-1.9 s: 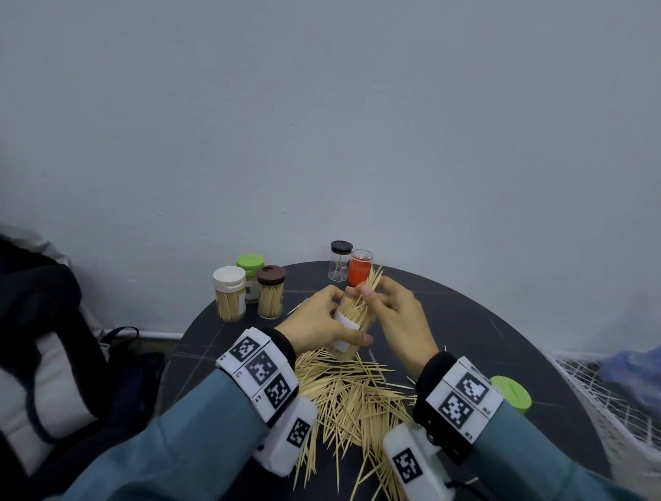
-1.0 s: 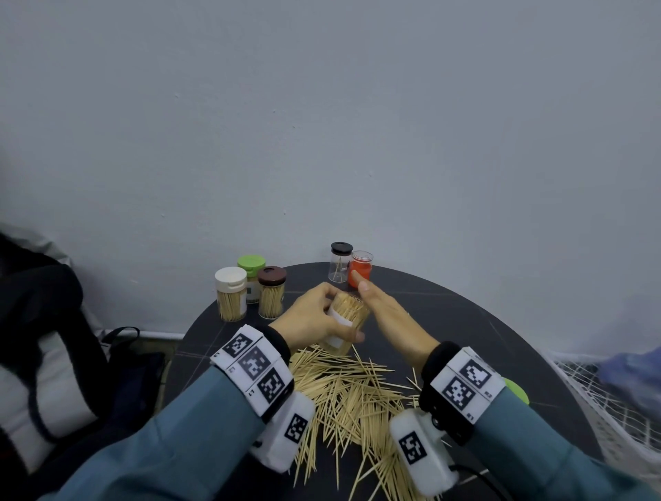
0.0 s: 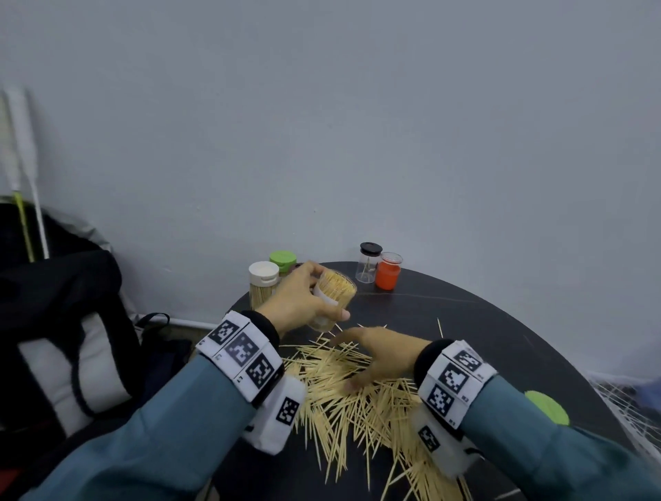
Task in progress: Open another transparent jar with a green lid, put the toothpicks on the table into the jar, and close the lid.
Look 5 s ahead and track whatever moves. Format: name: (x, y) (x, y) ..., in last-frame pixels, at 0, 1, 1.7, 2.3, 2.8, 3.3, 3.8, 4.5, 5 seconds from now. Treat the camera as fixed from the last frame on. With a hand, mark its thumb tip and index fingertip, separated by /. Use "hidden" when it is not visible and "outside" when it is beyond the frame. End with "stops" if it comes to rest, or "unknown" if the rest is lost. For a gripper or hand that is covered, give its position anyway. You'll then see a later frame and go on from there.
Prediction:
clear toothpick jar with white label: (329, 300) (290, 304) (342, 313) (363, 318) (364, 323) (363, 319) (355, 317) (388, 315) (446, 344)
bunch of toothpicks: hidden (333, 343) (387, 267) (376, 288) (371, 306) (368, 298) (358, 300) hidden hidden
left hand: (350, 314)/(333, 274) (309, 319)/(295, 280) (357, 337)/(346, 292) (380, 339)/(365, 297) (382, 342)/(369, 301) (381, 333)/(364, 297) (376, 330)/(357, 292) (397, 342)/(391, 297) (454, 369)/(446, 318)
right hand: (342, 387)/(329, 340) (332, 353)/(327, 341) (381, 252)/(388, 246) (371, 276)/(374, 269) (380, 270)/(363, 263) (387, 278)/(366, 264) (373, 290)/(362, 268) (415, 296)/(399, 275) (522, 424)/(494, 382)

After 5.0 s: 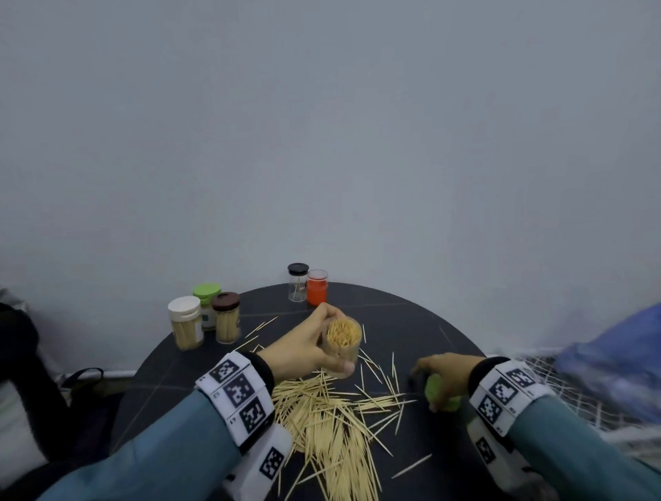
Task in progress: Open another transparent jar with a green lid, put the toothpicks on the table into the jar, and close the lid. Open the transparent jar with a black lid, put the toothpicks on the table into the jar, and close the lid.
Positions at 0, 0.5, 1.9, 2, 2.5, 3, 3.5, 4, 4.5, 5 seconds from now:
clear toothpick jar with white label: (341, 346) (366, 350) (325, 346) (308, 339) (212, 343) (200, 352) stops
green jar lid: (441, 393) (412, 329) (339, 335) (321, 326) (217, 317) (201, 328) stops
left hand: (353, 367)/(347, 323) (381, 359)/(370, 324) (342, 363)/(331, 332) (325, 355)/(314, 321) (223, 343)/(215, 318) (214, 353)/(199, 331) (224, 319)/(189, 291) (284, 285)/(279, 261) (307, 290)/(306, 260) (304, 285)/(303, 263)
right hand: (429, 406)/(410, 373) (400, 323)/(406, 313) (330, 314)/(330, 320) (338, 316)/(336, 326) (346, 380)/(336, 367) stops

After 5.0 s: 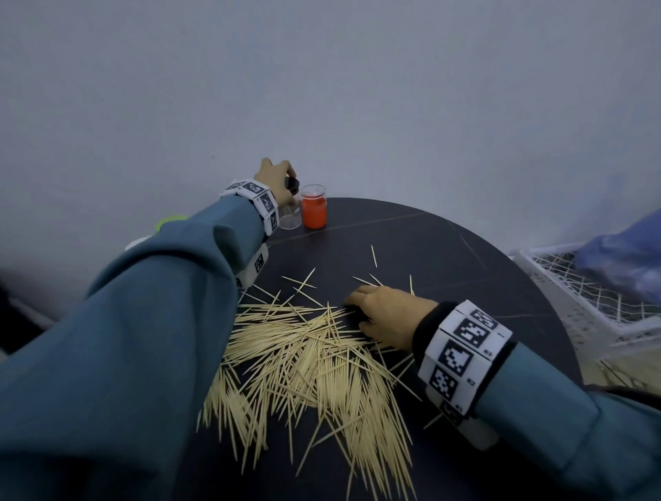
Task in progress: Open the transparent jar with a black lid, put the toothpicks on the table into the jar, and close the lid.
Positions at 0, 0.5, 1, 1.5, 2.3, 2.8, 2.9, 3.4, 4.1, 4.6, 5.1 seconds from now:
small clear jar: (289, 210) (269, 218) (304, 285) (334, 283) (336, 298) (296, 277) (286, 275) (256, 268) (246, 259) (231, 259) (238, 261)
black jar lid: (292, 185) (281, 182) (324, 265) (351, 253) (366, 272) (457, 320) (456, 324) hidden hidden hidden (460, 335)
left hand: (295, 206)/(291, 178) (288, 209)/(283, 170) (330, 304)/(314, 255) (361, 310)/(341, 277) (359, 327)/(345, 295) (313, 280)/(307, 258) (305, 279)/(297, 253) (273, 269)/(263, 244) (263, 258)/(250, 235) (250, 258)/(233, 239) (256, 259)/(239, 239)
right hand: (358, 317)/(341, 299) (357, 318)/(345, 303) (297, 276)/(311, 254) (323, 256)/(329, 248) (350, 248)/(323, 253) (451, 340)/(444, 302) (448, 345)/(437, 299) (417, 382)/(386, 328) (339, 325)/(349, 319) (283, 351)/(314, 324) (293, 353)/(314, 331)

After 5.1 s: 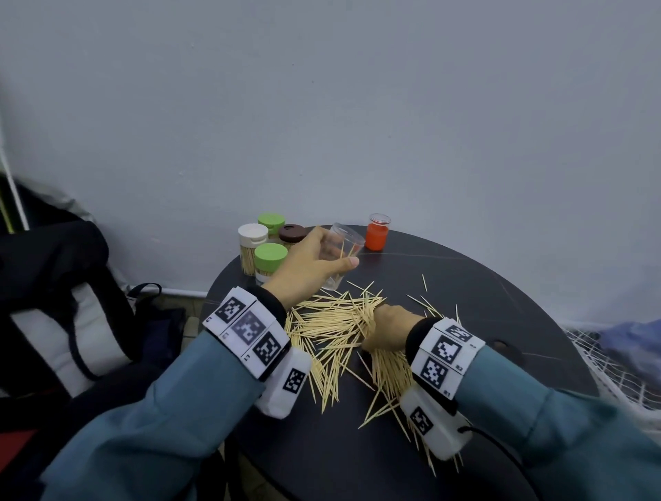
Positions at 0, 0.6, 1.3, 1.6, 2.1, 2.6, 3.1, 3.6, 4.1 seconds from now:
small clear jar: (340, 254) (346, 261) (361, 292) (361, 286) (358, 280) (295, 222) (255, 215) (269, 221) (245, 223)
bunch of toothpicks: (369, 320) (393, 317) (426, 233) (389, 245) (360, 278) (295, 224) (255, 217) (268, 223) (244, 224)
left hand: (357, 254)/(343, 238) (364, 265)/(349, 246) (378, 306)/(369, 280) (382, 299)/(369, 275) (380, 287)/(362, 265) (313, 230)/(294, 208) (274, 222)/(255, 200) (286, 232)/(267, 211) (263, 231)/(243, 209)
right hand: (359, 339)/(374, 328) (385, 310)/(381, 319) (431, 211)/(429, 202) (393, 221)/(379, 214) (384, 227)/(364, 228) (355, 272)/(331, 266) (320, 271)/(310, 265) (346, 309)/(314, 301) (274, 353)/(265, 332)

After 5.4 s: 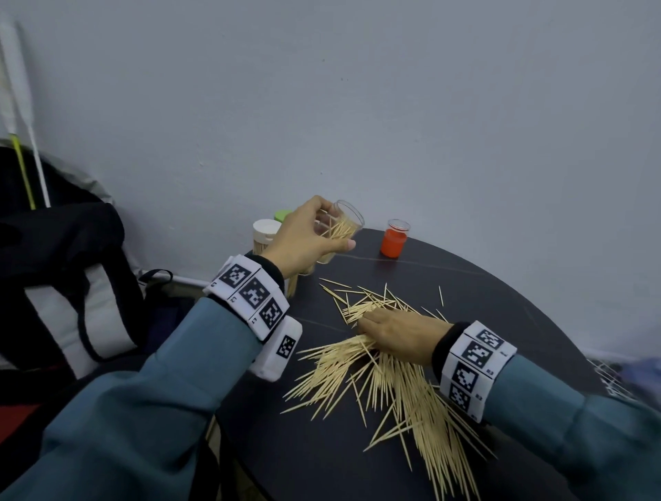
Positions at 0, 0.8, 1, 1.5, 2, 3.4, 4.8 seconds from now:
small clear jar: (338, 229) (338, 237) (326, 231) (305, 241) (300, 262) (349, 270) (223, 256)
bunch of toothpicks: (337, 231) (338, 239) (327, 233) (305, 244) hidden hidden hidden
bunch of toothpicks: (362, 313) (370, 311) (370, 298) (391, 248) (332, 217) (359, 263) (229, 252)
left hand: (355, 240)/(338, 213) (356, 246)/(341, 221) (345, 239)/(330, 213) (320, 254)/(308, 226) (311, 275)/(305, 250) (368, 285)/(358, 258) (242, 263)/(231, 238)
right hand: (368, 334)/(356, 328) (382, 314)/(387, 325) (385, 310)/(382, 312) (384, 246)/(376, 252) (332, 202)/(312, 201) (387, 238)/(360, 230) (266, 341)/(246, 331)

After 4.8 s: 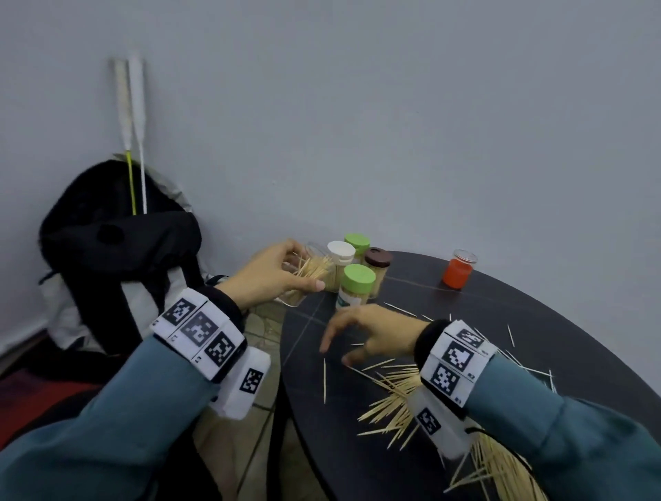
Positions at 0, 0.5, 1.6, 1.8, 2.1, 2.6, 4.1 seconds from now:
small clear jar: (306, 275) (326, 278) (370, 281) (370, 282) (378, 283) (383, 287) (424, 302)
bunch of toothpicks: (312, 272) (330, 274) (375, 278) (375, 278) (383, 280) (389, 286) hidden
bunch of toothpicks: hidden hidden (393, 406) (401, 400) (406, 400) (401, 378) (443, 283)
left hand: (324, 283)/(312, 259) (344, 287)/(333, 260) (388, 295)/(374, 267) (389, 295)/(374, 267) (396, 298)/(383, 270) (403, 301)/(389, 273) (444, 317)/(433, 289)
right hand: (340, 361)/(320, 349) (360, 339)/(351, 342) (394, 441)/(357, 368) (408, 422)/(381, 370) (414, 395)/(401, 379) (427, 371)/(418, 367) (451, 261)/(433, 263)

